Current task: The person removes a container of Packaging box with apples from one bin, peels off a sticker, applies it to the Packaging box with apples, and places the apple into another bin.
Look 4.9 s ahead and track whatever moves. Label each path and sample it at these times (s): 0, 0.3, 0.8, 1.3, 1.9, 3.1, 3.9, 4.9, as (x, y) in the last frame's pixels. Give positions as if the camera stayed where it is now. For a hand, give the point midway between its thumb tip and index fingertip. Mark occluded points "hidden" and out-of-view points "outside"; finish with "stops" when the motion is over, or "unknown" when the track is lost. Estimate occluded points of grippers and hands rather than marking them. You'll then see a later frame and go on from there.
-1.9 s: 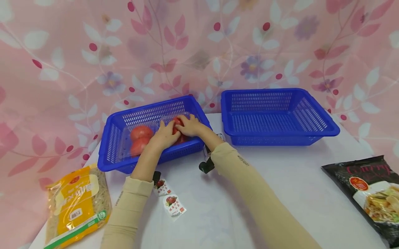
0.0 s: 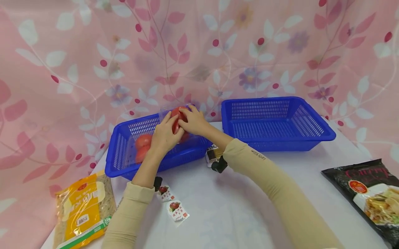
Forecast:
clear plastic box of red fruit: (178, 124) (180, 119) (197, 124) (232, 155) (235, 178) (226, 184) (230, 181) (230, 181)
left hand: (178, 120) (180, 118) (202, 127) (231, 172) (232, 198) (220, 200) (177, 186) (167, 200)
right hand: (177, 114) (177, 109) (198, 111) (233, 144) (239, 172) (232, 179) (224, 187) (195, 211)

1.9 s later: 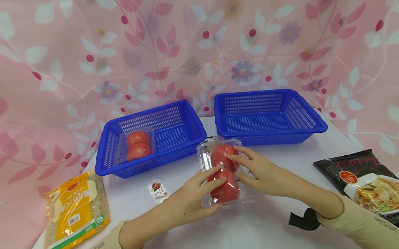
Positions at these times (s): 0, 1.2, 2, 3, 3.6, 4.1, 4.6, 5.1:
clear plastic box of red fruit: (224, 173) (214, 178) (217, 177) stops
white fruit sticker: (158, 190) (158, 190) (158, 190) (162, 190) (160, 190) (166, 190) (166, 181) (172, 185)
white sticker backing strip with label: (161, 196) (161, 196) (161, 196) (167, 202) (165, 201) (173, 205) (169, 199) (172, 199)
left hand: (223, 193) (212, 196) (167, 183) (159, 198) (157, 198) (165, 196) (163, 180) (165, 179)
right hand: (230, 167) (223, 175) (214, 182) (185, 208) (177, 213) (168, 204) (171, 197) (171, 181)

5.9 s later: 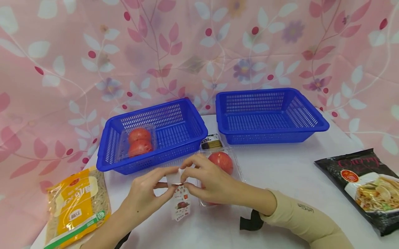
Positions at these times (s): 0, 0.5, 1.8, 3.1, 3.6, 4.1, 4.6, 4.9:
white fruit sticker: (179, 189) (182, 192) (214, 159) (218, 167) stops
white sticker backing strip with label: (179, 196) (183, 197) (194, 222) stops
left hand: (175, 181) (176, 186) (186, 185) (216, 186) (216, 187) (218, 185) (215, 189) (215, 189)
right hand: (183, 186) (183, 189) (215, 153) (217, 160) (214, 161) (214, 166) (217, 168) (220, 169)

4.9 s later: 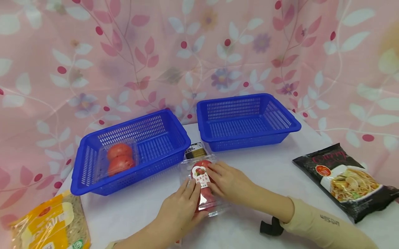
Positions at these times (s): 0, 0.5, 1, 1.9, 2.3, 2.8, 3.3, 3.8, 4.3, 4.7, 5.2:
clear plastic box of red fruit: (204, 186) (202, 185) (203, 182) (208, 169) (210, 139) (221, 116) (222, 117) (223, 126) stops
white fruit sticker: (201, 176) (200, 173) (202, 174) (208, 159) (211, 128) (221, 102) (224, 107) (223, 118) stops
left hand: (202, 198) (203, 189) (207, 189) (214, 181) (214, 149) (223, 114) (225, 114) (227, 127) (225, 132) (222, 128) (219, 129)
right hand: (205, 177) (202, 183) (203, 181) (210, 170) (213, 136) (221, 107) (224, 110) (224, 122) (223, 124) (224, 127) (224, 121)

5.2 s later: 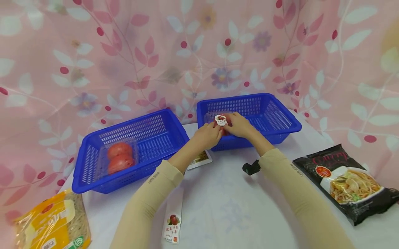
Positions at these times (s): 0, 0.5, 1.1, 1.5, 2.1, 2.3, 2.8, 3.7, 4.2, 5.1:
clear plastic box of red fruit: (120, 158) (120, 158) (119, 157) (118, 157) (120, 155) (122, 154) (124, 150) (140, 132) (165, 141) (213, 190)
left hand: (218, 129) (188, 127) (119, 140) (106, 147) (110, 150) (116, 150) (120, 147) (132, 134) (159, 145) (208, 201)
right hand: (223, 120) (201, 120) (150, 136) (128, 146) (126, 151) (126, 151) (125, 146) (145, 124) (175, 136) (222, 192)

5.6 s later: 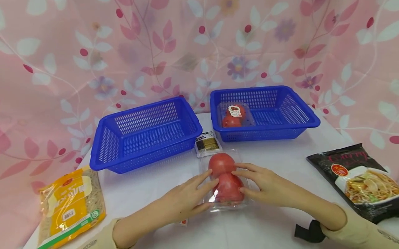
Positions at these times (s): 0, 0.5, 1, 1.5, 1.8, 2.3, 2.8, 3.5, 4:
white sticker backing strip with label: (184, 221) (184, 221) (180, 199) (185, 211) (186, 214) (183, 195) (184, 172) (195, 181) (195, 187)
left hand: (215, 193) (191, 187) (188, 203) (190, 204) (194, 213) (186, 195) (192, 172) (207, 170) (207, 175)
right hand: (235, 184) (234, 176) (227, 178) (227, 181) (227, 184) (224, 188) (207, 180) (202, 172) (200, 175)

